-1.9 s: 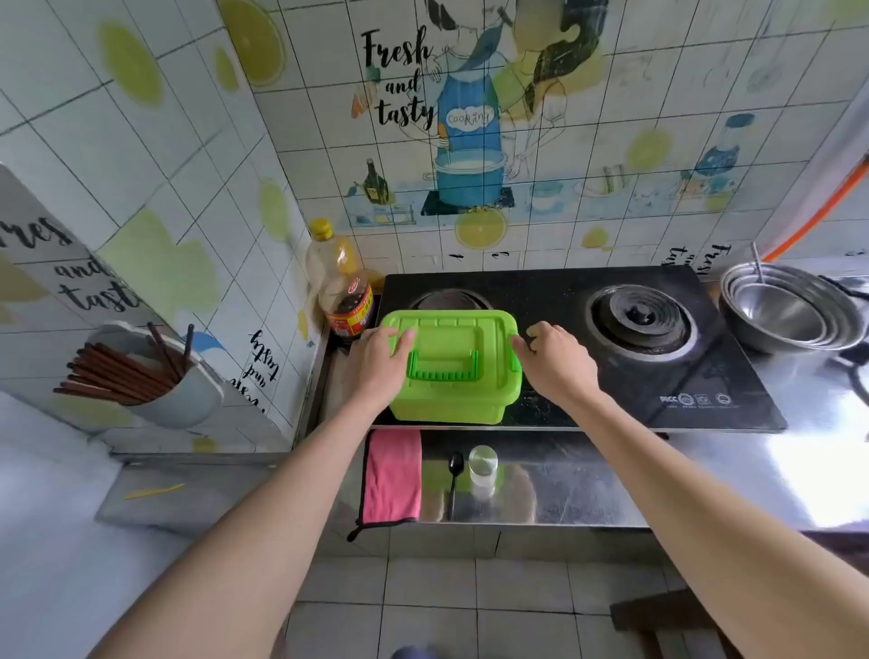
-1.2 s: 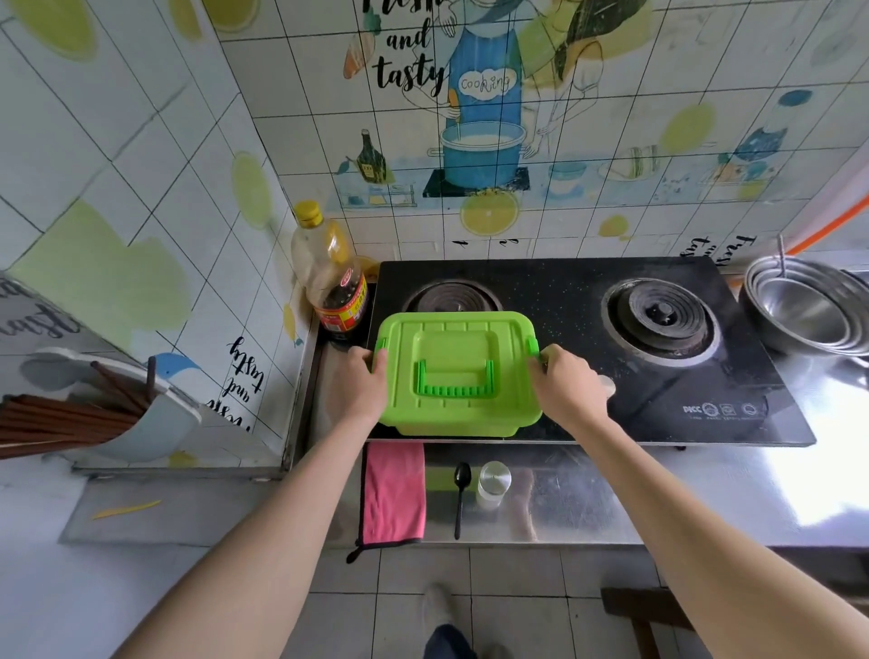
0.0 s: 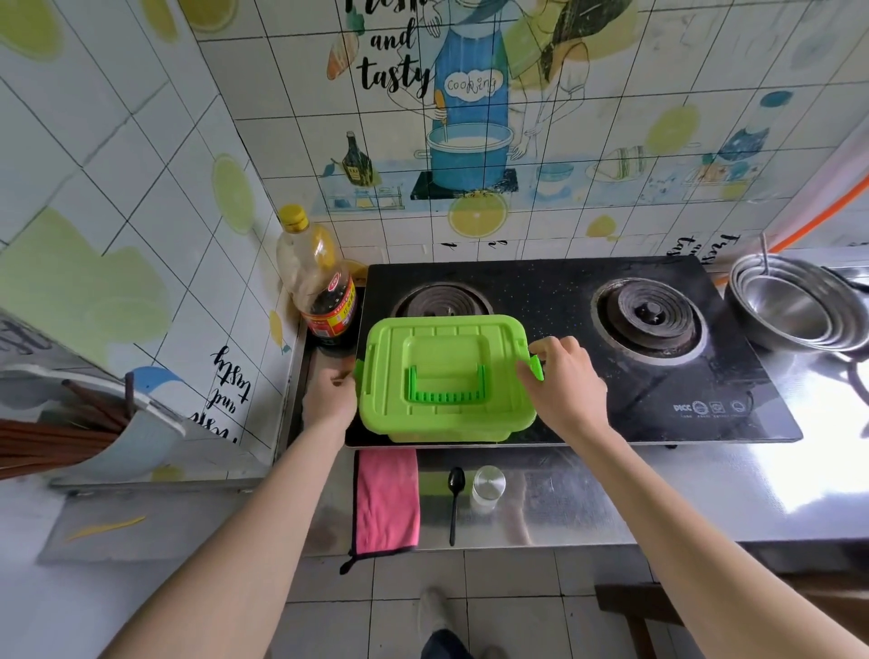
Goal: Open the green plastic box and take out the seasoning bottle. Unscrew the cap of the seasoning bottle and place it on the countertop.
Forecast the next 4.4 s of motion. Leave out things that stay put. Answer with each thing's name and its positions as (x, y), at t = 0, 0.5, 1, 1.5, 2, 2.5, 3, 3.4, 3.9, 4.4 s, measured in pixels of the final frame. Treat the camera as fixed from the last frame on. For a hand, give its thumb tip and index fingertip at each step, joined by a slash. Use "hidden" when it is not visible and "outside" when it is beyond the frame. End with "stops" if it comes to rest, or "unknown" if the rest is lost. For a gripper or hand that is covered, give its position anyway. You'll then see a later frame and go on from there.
green plastic box lid: (447, 372) (448, 373) (472, 339) (535, 336) (578, 362) (588, 371) (588, 371) (607, 406) stops
large glass seasoning bottle: hidden hidden hidden hidden hidden (439, 372) (444, 374) (454, 348) (490, 349) (489, 360)
silver screw cap of the large bottle: hidden hidden hidden hidden hidden (437, 358) (440, 363) (445, 322) (483, 308) (495, 321)
left hand: (349, 374)/(351, 374) (373, 357)/(367, 389) (395, 316)/(379, 307) (450, 311)/(436, 311) (456, 349)/(454, 333) (441, 374)/(440, 334) (441, 374)/(446, 343) (456, 335)/(446, 305) (495, 323)/(487, 278) (540, 401)/(494, 335)
right hand: (522, 359)/(536, 348) (499, 373)/(529, 346) (513, 349)/(551, 330) (495, 380)/(498, 355) (545, 403)/(548, 381) (578, 414)/(578, 395) (583, 422)/(580, 392) (532, 377)/(545, 339) (483, 365)/(503, 333) (482, 376)/(508, 370)

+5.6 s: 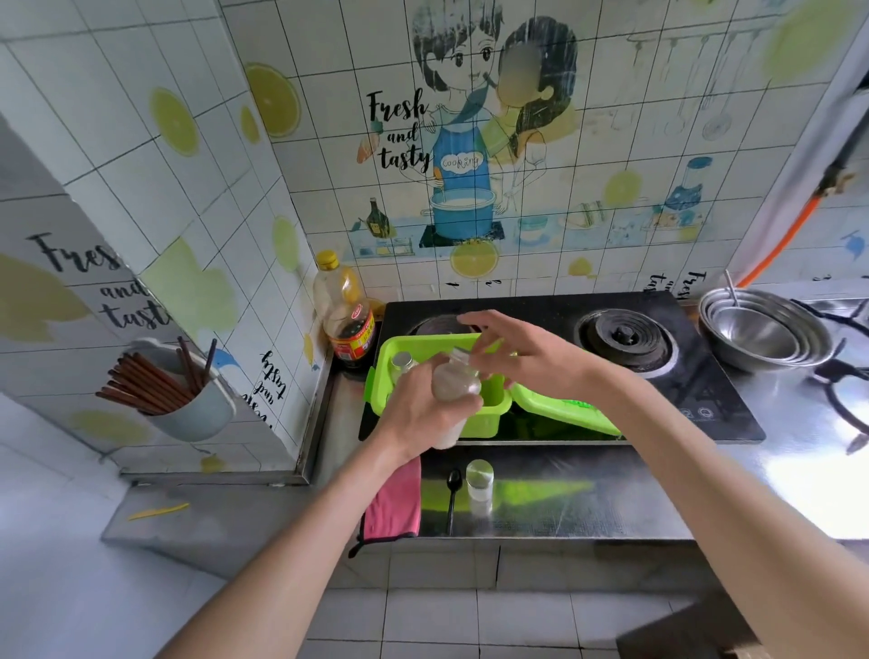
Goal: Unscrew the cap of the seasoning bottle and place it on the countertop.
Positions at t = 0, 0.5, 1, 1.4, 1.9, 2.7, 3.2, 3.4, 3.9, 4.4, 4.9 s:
large glass seasoning bottle: (454, 390) (431, 397) (424, 414) (423, 425) (406, 431) (426, 442) (442, 439) (441, 440) (434, 443) (431, 451) (424, 460)
silver screw cap of the large bottle: (463, 359) (447, 372) (441, 389) (440, 395) (463, 396) (525, 479) (516, 485) stops
white plastic shaker insert: hidden hidden hidden hidden (403, 411) (430, 421) (449, 414) (449, 416) (437, 425) (432, 434) hidden
left hand: (483, 398)/(474, 380) (455, 411)/(446, 391) (446, 430)/(439, 410) (443, 442)/(432, 423) (436, 451)/(416, 422) (451, 455)/(433, 435) (465, 453)/(450, 432) (464, 453)/(448, 433) (455, 460)/(440, 428) (446, 465)/(439, 433) (435, 478)/(433, 456)
right hand: (467, 358)/(456, 327) (453, 379)/(430, 357) (431, 410)/(413, 376) (411, 405)/(436, 397) (448, 418)/(457, 387) (516, 488)/(525, 470) (509, 487)/(517, 472) (511, 488)/(518, 470) (483, 448)/(483, 448) (437, 449)/(430, 422) (443, 451)/(444, 444)

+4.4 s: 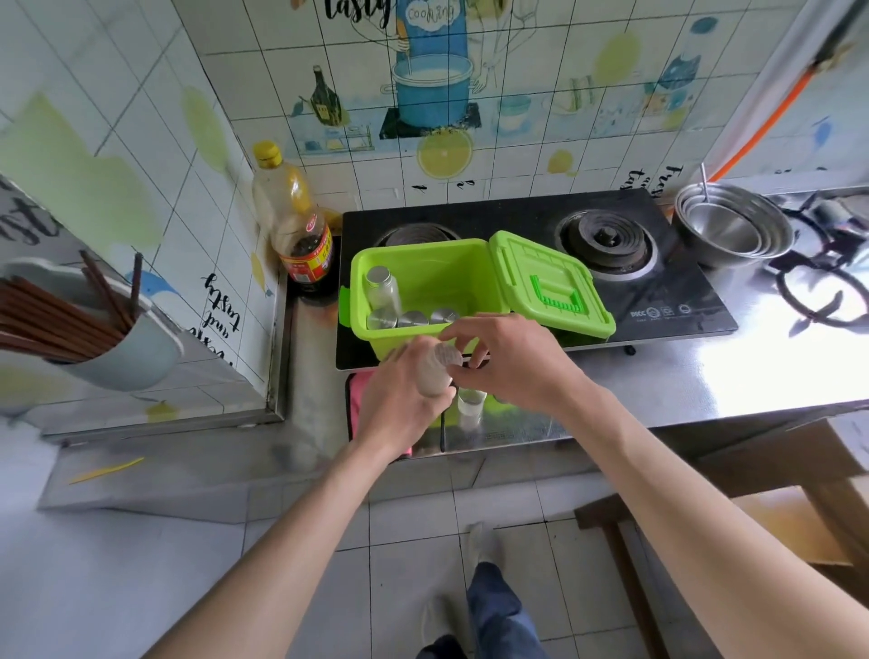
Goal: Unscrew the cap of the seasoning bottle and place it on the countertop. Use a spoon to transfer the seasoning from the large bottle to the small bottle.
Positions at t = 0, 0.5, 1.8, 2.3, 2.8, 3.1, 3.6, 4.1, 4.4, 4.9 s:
large glass seasoning bottle: (434, 372) (428, 384) (439, 381) (439, 379) (434, 382) (429, 383) (431, 382) (428, 383) (428, 392) (427, 404)
white plastic shaker insert: (448, 353) hidden (445, 359) (481, 354) (518, 379) (516, 393) (523, 394) (518, 389) (518, 389) hidden
left hand: (452, 385)/(441, 352) (443, 400)/(443, 377) (451, 394)/(436, 377) (460, 396)/(437, 369) (457, 396)/(433, 376) (456, 393)/(425, 378) (456, 392)/(425, 376) (449, 394)/(420, 373) (449, 410)/(423, 383) (450, 421)/(421, 394)
right hand: (450, 369)/(436, 340) (455, 370)/(453, 363) (452, 356)/(448, 356) (496, 358)/(482, 359) (526, 392)/(518, 389) (523, 403)/(525, 404) (531, 410)/(532, 407) (534, 405)/(533, 400) (497, 392)/(501, 384) (467, 404)/(475, 373)

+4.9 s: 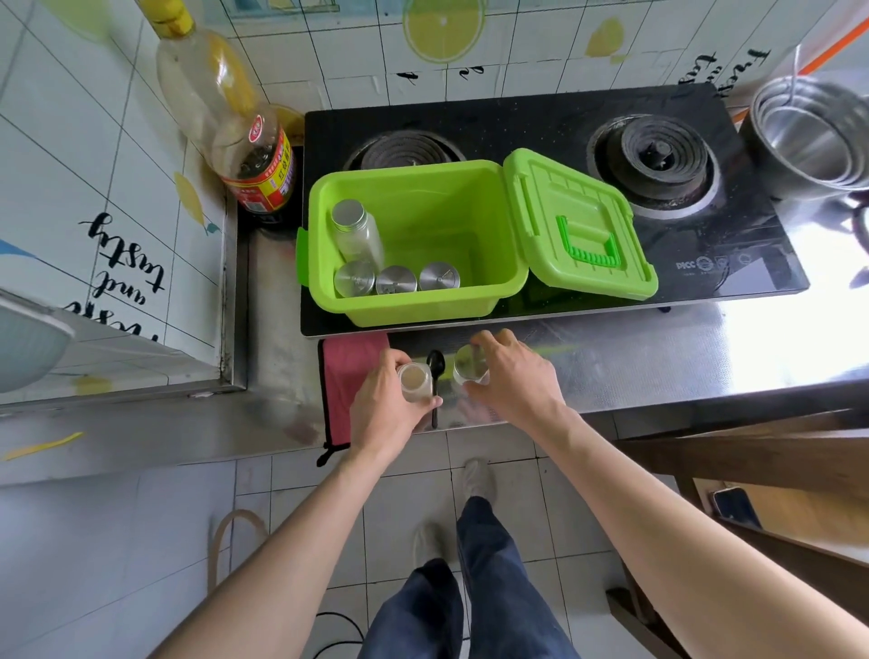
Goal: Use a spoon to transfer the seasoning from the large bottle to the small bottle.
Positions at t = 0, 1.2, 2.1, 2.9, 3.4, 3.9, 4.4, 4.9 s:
small glass seasoning bottle: (470, 368) (484, 372) (502, 357) (489, 357) (491, 361) stops
silver screw cap of the small bottle: (470, 361) (492, 362) (524, 339) (519, 346) (512, 351) (517, 345) (522, 352) (561, 353)
left hand: (443, 400)/(408, 368) (513, 396)/(473, 327) (550, 381)/(517, 350) (528, 373)/(521, 353) (528, 383)/(503, 361) (528, 387)/(508, 361) (527, 389)/(514, 356) (505, 380)/(496, 353)
right hand: (465, 381)/(476, 341) (468, 363)/(501, 348) (504, 337)/(534, 329) (500, 363)/(503, 312) (499, 381)/(505, 317) (493, 362)/(535, 340) (508, 364)/(518, 339) (548, 375)/(553, 340)

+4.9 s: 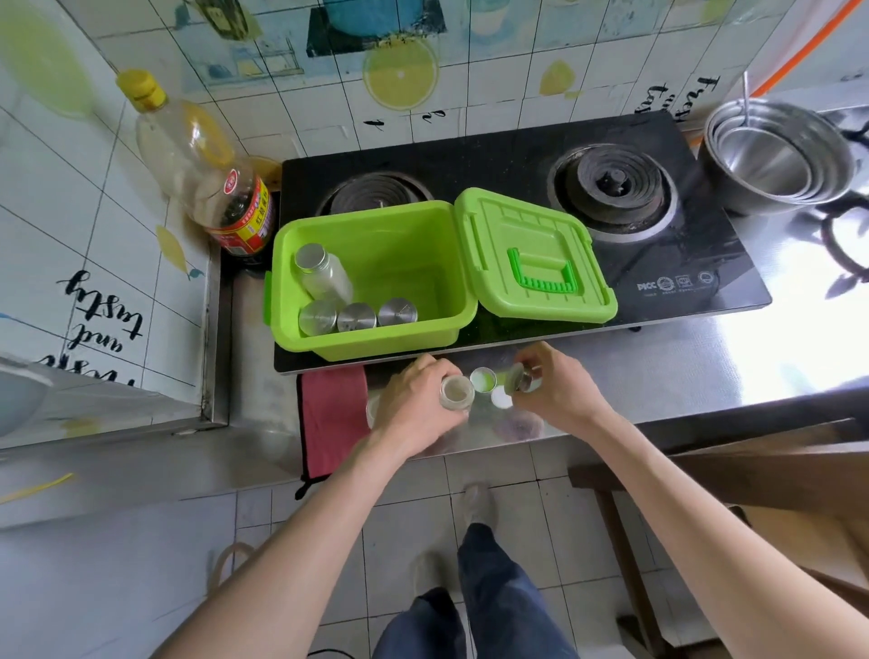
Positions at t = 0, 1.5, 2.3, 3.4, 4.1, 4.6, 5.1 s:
large glass seasoning bottle: (376, 408) (376, 408) (389, 421) (412, 416) stops
small glass seasoning bottle: (456, 394) (441, 405) (417, 453) stops
small black spoon: hidden (407, 410) (410, 421) (437, 399) (432, 402) (434, 402) (438, 398)
left hand: (469, 408)/(459, 381) (413, 443)/(366, 373) (390, 436)/(371, 404) (415, 431)/(408, 398) stops
right hand: (512, 400)/(516, 365) (450, 414)/(463, 407) (414, 451)/(425, 460) (452, 389)/(457, 397) (451, 394)/(457, 402) (455, 392)/(460, 400) (465, 386)/(472, 393)

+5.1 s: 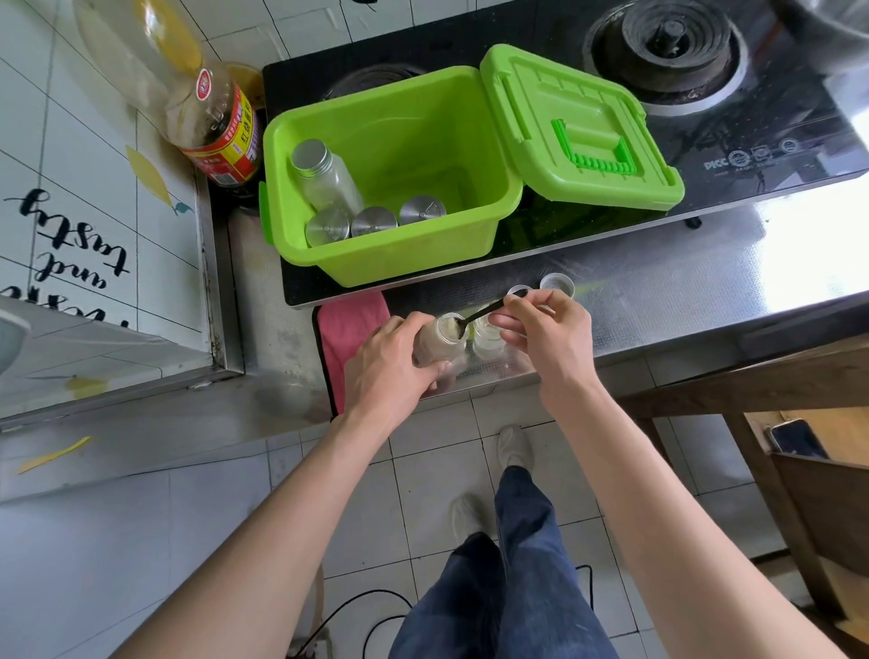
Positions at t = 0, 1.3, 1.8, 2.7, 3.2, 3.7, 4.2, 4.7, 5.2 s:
small black spoon: (479, 312) (516, 294) (499, 304) (462, 316) (460, 322) (461, 320) (478, 309) (508, 299) (530, 294)
right hand: (509, 297)/(519, 303) (534, 278)/(541, 285) (501, 302)/(505, 302) (474, 308)/(482, 312) (476, 310)/(483, 319) (478, 309)/(483, 319) (504, 293)/(507, 301) (542, 284)/(549, 292) (561, 278)/(566, 285)

